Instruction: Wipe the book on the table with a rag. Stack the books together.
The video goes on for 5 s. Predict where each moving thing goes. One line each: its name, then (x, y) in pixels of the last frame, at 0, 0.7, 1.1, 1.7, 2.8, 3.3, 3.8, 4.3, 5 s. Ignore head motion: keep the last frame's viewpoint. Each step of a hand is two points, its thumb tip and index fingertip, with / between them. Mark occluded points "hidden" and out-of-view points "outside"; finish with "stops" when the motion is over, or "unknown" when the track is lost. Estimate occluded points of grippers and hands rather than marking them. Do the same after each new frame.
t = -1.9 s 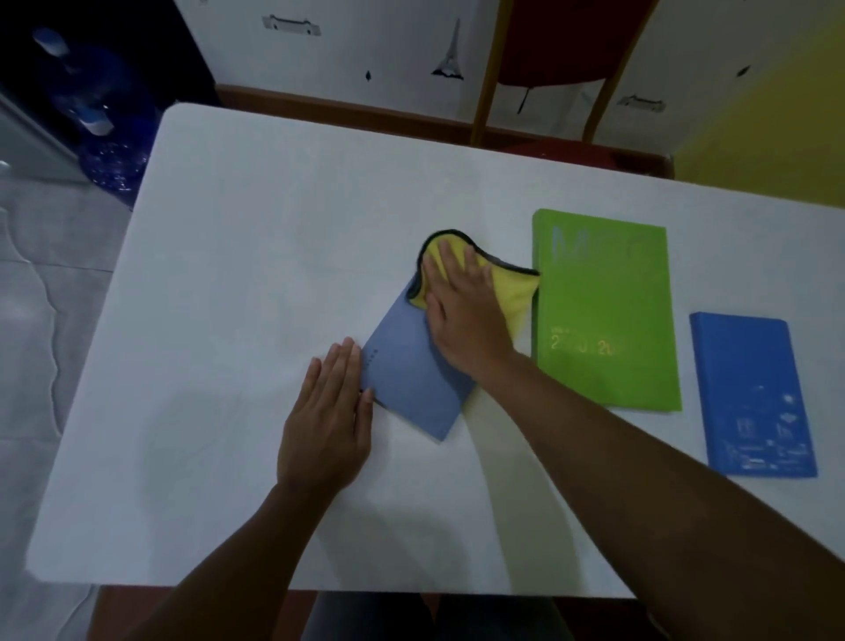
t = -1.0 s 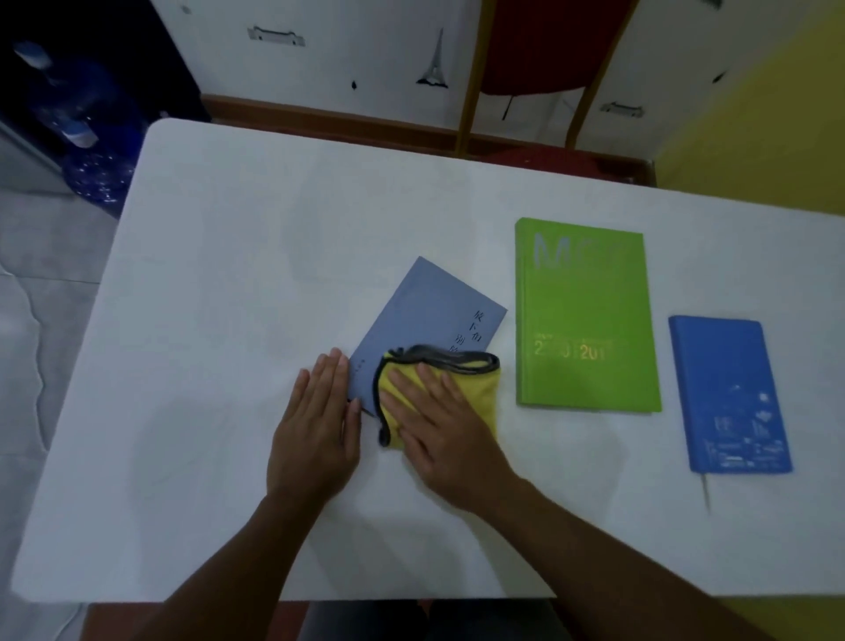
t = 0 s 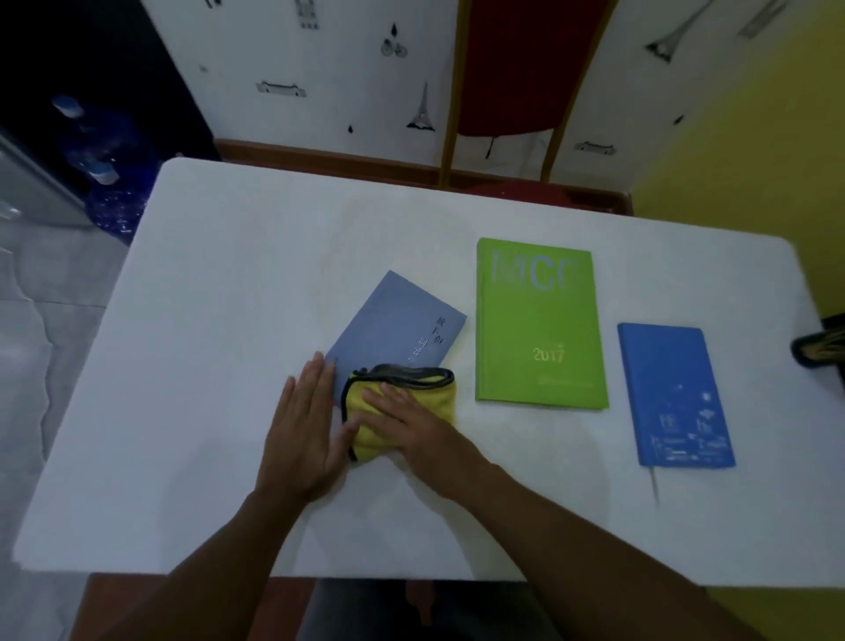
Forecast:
yellow rag with black trim: (400, 410) (539, 442) (533, 516) (552, 512) (543, 503) stops
bright blue notebook with ribbon: (675, 394) (675, 394) (675, 394) (675, 394) (652, 363) (552, 322) (544, 325) stops
left hand: (351, 410)/(328, 364) (490, 476)/(522, 436) (542, 539)/(521, 476) (565, 466)/(569, 442) (624, 413)/(611, 366) (517, 376)/(500, 332) (509, 370)/(498, 333) (429, 365)/(420, 330) (359, 354)/(334, 344)
right hand: (396, 436)/(361, 406) (602, 466)/(566, 434) (551, 526)/(545, 481) (663, 456)/(656, 430) (682, 392)/(688, 374) (584, 350)/(588, 328) (572, 359)/(588, 336) (520, 378)/(516, 348) (406, 421)/(426, 369)

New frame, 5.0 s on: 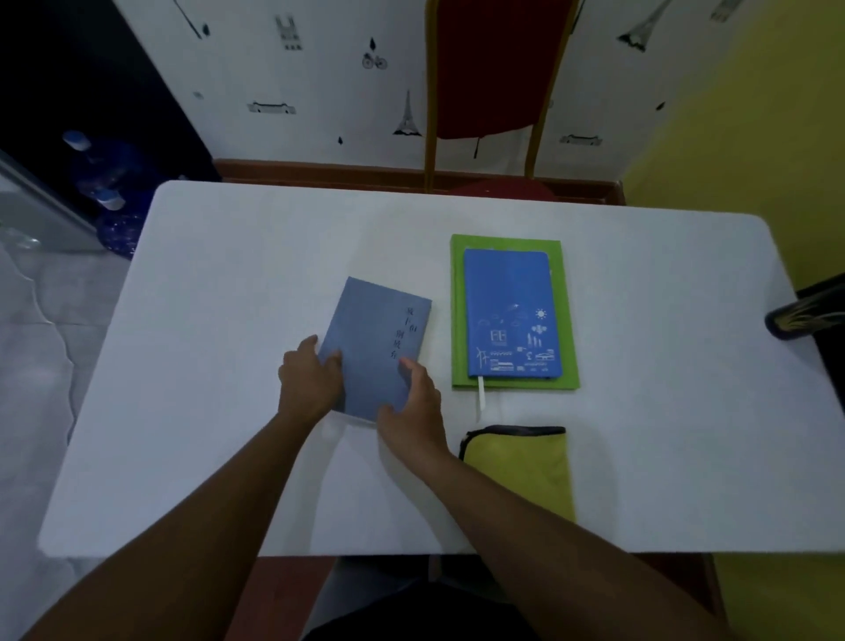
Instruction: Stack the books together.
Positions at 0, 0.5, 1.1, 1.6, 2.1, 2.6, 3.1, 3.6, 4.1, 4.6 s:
gray-blue paperback book: (372, 350) (392, 316) (511, 308) (510, 310) (508, 312) (524, 308) (529, 297) (518, 322) (514, 319) (521, 311)
bright blue notebook with ribbon: (511, 312) (511, 312) (511, 312) (511, 312) (511, 312) (530, 373) (554, 224) (528, 283) (523, 279) (538, 252)
large green MCC book: (512, 311) (512, 311) (512, 311) (512, 311) (510, 311) (521, 303) (553, 228) (533, 261) (529, 257) (541, 231)
left hand: (338, 349)/(318, 342) (341, 318)/(349, 316) (480, 316)/(475, 310) (483, 322)/(467, 303) (502, 296)/(438, 294) (526, 294)/(481, 292) (523, 301)/(492, 248) (496, 331)/(468, 266) (485, 324)/(463, 272) (506, 320)/(476, 276)
right hand: (384, 408)/(401, 360) (430, 360)/(441, 321) (547, 339)/(568, 303) (541, 342)/(565, 310) (532, 312)/(566, 313) (548, 318)/(557, 311) (554, 308)/(584, 274) (541, 334)/(584, 278) (539, 331)/(577, 279) (554, 327)/(583, 289)

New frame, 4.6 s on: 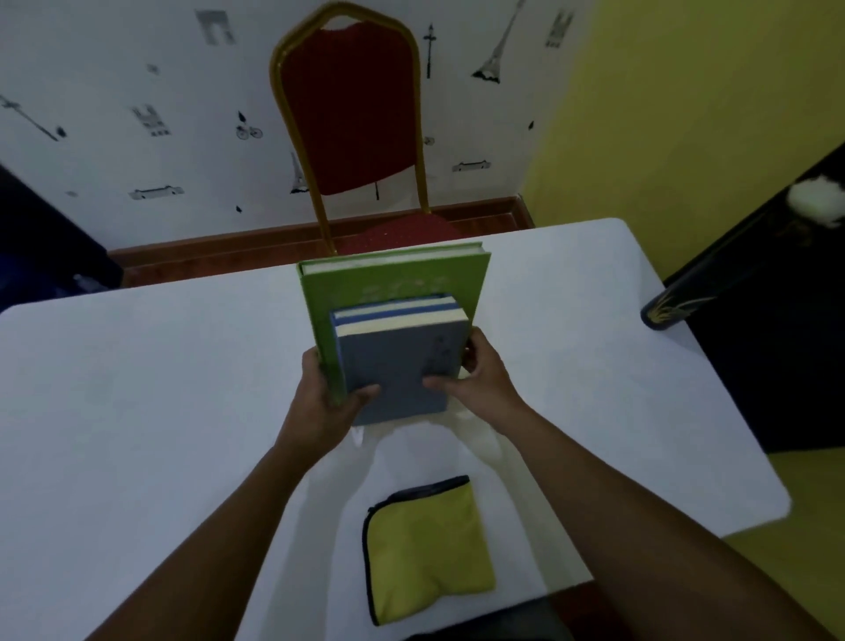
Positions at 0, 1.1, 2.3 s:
gray-blue paperback book: (400, 367) (616, 364) (618, 363)
large green MCC book: (395, 288) (602, 345) (606, 346)
left hand: (374, 387)/(338, 347) (618, 361)/(560, 372) (594, 343)/(552, 355)
right hand: (424, 382)/(448, 336) (636, 355)/(631, 350) (642, 354)/(649, 346)

